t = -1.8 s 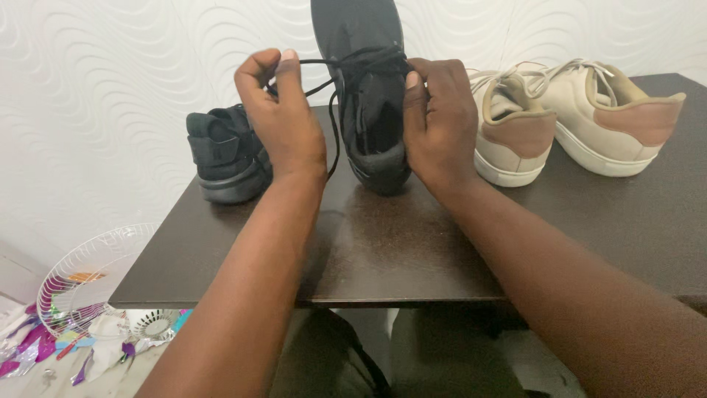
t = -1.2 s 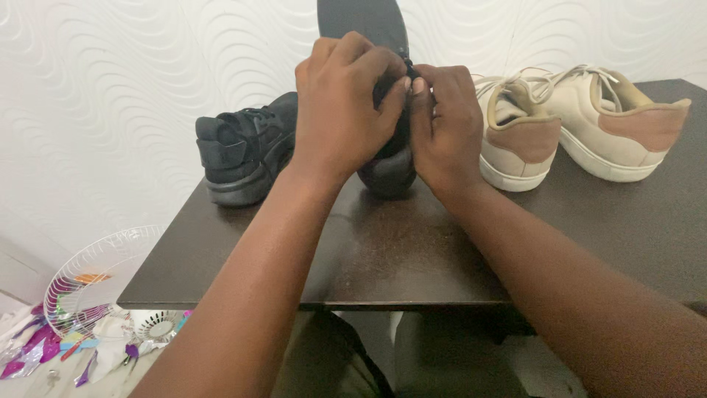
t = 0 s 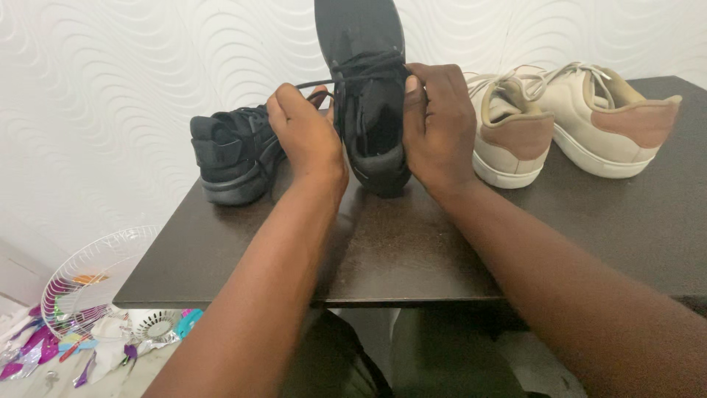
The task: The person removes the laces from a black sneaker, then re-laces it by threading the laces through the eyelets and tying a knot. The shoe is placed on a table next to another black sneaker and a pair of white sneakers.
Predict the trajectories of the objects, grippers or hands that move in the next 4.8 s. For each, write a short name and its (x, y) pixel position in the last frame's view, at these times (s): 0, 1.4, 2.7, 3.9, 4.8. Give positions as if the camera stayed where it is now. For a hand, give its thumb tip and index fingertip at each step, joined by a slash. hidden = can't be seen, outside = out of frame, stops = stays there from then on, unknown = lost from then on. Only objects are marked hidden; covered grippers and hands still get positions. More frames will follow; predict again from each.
black shoelace: (336, 80) (352, 67) (353, 71) (330, 94) (363, 64)
left hand: (285, 86)/(298, 77) (349, 82)/(344, 79) (343, 87)/(341, 86) (267, 91)/(261, 90) (323, 83)/(316, 87)

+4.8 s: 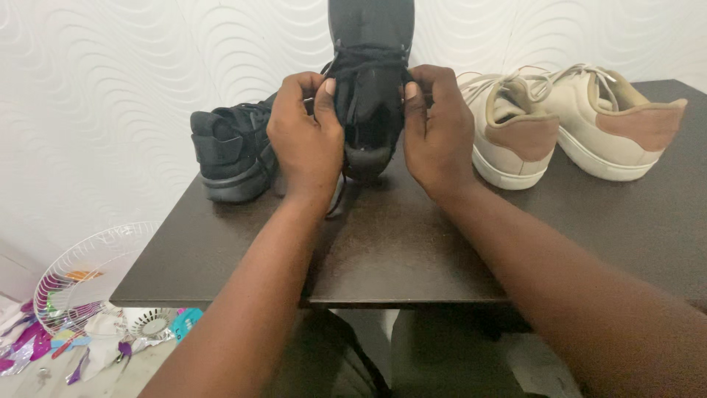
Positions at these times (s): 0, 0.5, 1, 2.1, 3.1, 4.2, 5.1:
black sneaker: (370, 84) (376, 83) (380, 77) (371, 81) (394, 64) (361, 79) (383, 77)
black shoelace: (367, 60) (367, 60) (374, 86) (386, 79) (371, 86) (403, 72) (370, 93)
left hand: (327, 81)/(320, 84) (344, 95)/(337, 97) (345, 92)/(338, 97) (337, 92)/(331, 91) (368, 100)/(353, 95) (328, 94)/(321, 97) (349, 96)/(339, 95)
right hand: (411, 86)/(413, 77) (391, 103)/(402, 70) (382, 111)/(378, 105) (403, 92)/(401, 84) (371, 106)/(384, 90) (437, 73)/(451, 65) (386, 103)/(388, 103)

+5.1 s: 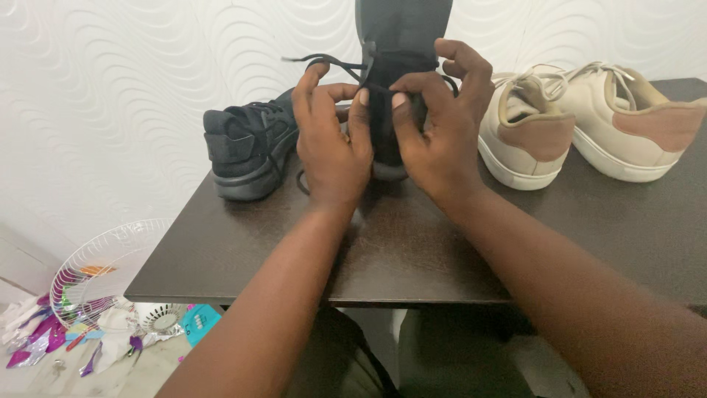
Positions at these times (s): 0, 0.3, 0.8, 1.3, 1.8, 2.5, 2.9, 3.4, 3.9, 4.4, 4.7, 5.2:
black sneaker: (398, 73) (384, 77) (383, 78) (399, 67) (401, 70) (390, 79) (378, 78) (369, 81) (394, 95) (405, 101) (401, 105) (397, 103)
black shoelace: (387, 88) (408, 76) (379, 63) (373, 72) (381, 89) (422, 75) (431, 68) (384, 61) (384, 61) (384, 61) (391, 65) (385, 73)
left hand: (363, 93)/(352, 91) (348, 93)/(339, 91) (355, 95)/(344, 93) (366, 97)/(356, 98) (368, 93)/(360, 96) (351, 92)/(345, 96) (336, 93)/(333, 100) (316, 95)/(320, 100) (330, 100)/(343, 104) (331, 86)/(330, 93) (364, 81)/(369, 65) (375, 84)/(372, 76)
right hand: (399, 100)/(401, 100) (428, 85)/(426, 83) (388, 114)/(406, 72) (388, 108)/(388, 86) (386, 105)/(392, 103) (432, 104)/(431, 104) (487, 76)/(478, 81) (462, 80)/(463, 49) (425, 73)/(392, 75) (417, 80)/(391, 80) (408, 84)/(388, 76) (405, 82)/(397, 76)

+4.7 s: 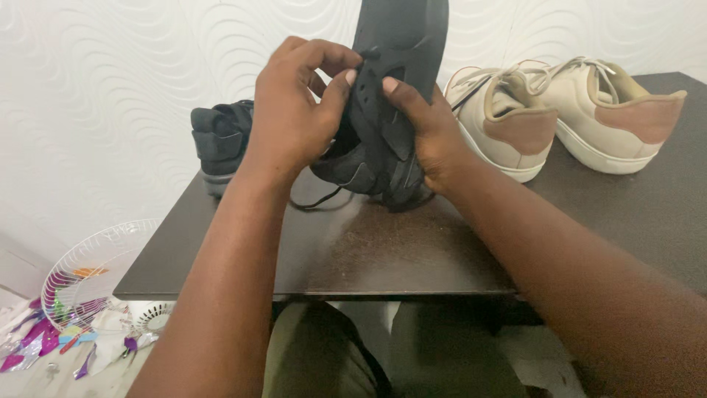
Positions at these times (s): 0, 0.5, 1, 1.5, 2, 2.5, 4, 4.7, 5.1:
black sneaker: (384, 102) (381, 100) (373, 94) (378, 95) (380, 97) (382, 98) (364, 96) (373, 94) (375, 96)
black shoelace: (360, 60) (355, 68) (319, 71) (357, 59) (355, 65) (352, 71) (322, 75) (325, 68) (346, 65)
left hand: (347, 78)/(352, 62) (357, 81)/(355, 73) (270, 70)/(284, 79) (338, 77)/(343, 67) (349, 81)/(353, 71) (349, 84)/(355, 76) (301, 100)/(314, 112) (330, 92)/(322, 69) (350, 88)/(350, 79)
right hand: (389, 80)/(373, 74) (386, 79)/(381, 73) (379, 82)/(381, 76) (383, 81)/(379, 74) (387, 79)/(382, 72) (385, 82)/(389, 70) (369, 82)/(366, 71) (382, 81)/(380, 72) (383, 79)/(380, 77)

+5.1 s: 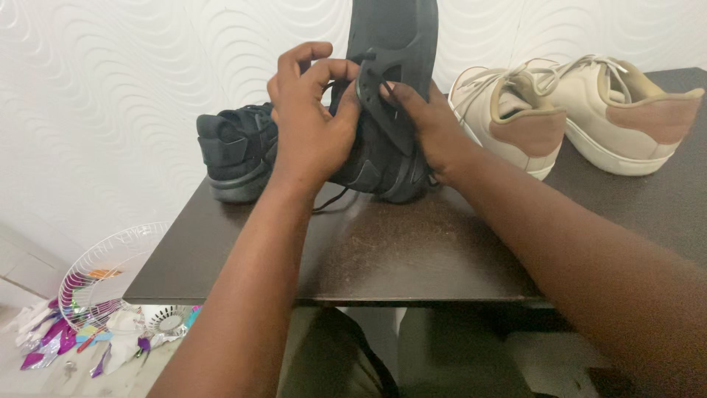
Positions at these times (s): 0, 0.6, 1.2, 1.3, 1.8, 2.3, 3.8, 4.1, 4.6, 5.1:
black shoelace: (358, 71) (332, 86) (341, 78) (342, 81) (352, 66) (336, 81) (336, 82) (345, 76) (358, 68) (337, 91)
left hand: (360, 92)/(359, 83) (296, 94)/(309, 113) (349, 87)/(358, 69) (354, 82)/(359, 59) (354, 88)/(352, 85) (307, 94)/(305, 108) (312, 95)/(305, 99) (326, 77)/(312, 52) (361, 95)/(359, 77) (342, 103)/(326, 106)

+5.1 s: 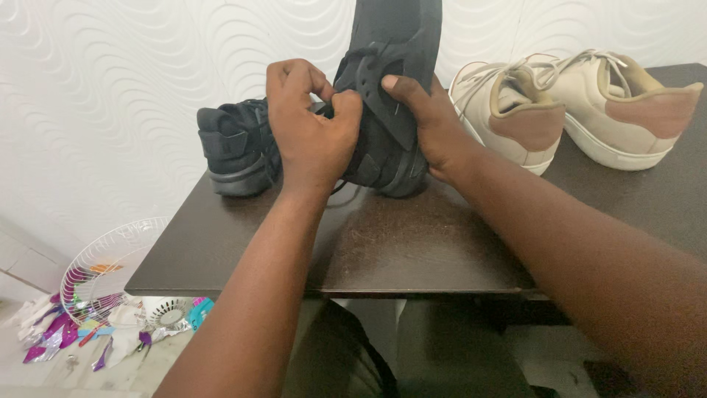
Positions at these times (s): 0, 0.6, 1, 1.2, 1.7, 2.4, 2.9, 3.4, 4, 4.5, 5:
black shoelace: (336, 86) (328, 73) (356, 63) (359, 61) (357, 57) (352, 63) (339, 70) (363, 53) (363, 53) (363, 55) (379, 60)
left hand: (340, 98)/(324, 101) (317, 82)/(307, 71) (349, 89)/(355, 70) (350, 89)/(358, 72) (350, 92)/(359, 68) (347, 99)/(358, 99) (317, 94)/(318, 85) (336, 83)/(338, 86) (332, 78)/(330, 81) (340, 80)/(337, 81) (337, 80)/(336, 79)
right hand: (390, 80)/(386, 66) (389, 79)/(385, 65) (392, 79)/(388, 68) (393, 82)/(381, 71) (391, 82)/(381, 66) (392, 82)/(385, 69) (392, 81)/(386, 66) (410, 75)/(380, 86) (392, 74)/(416, 21) (390, 91)/(364, 72) (383, 97)/(388, 90)

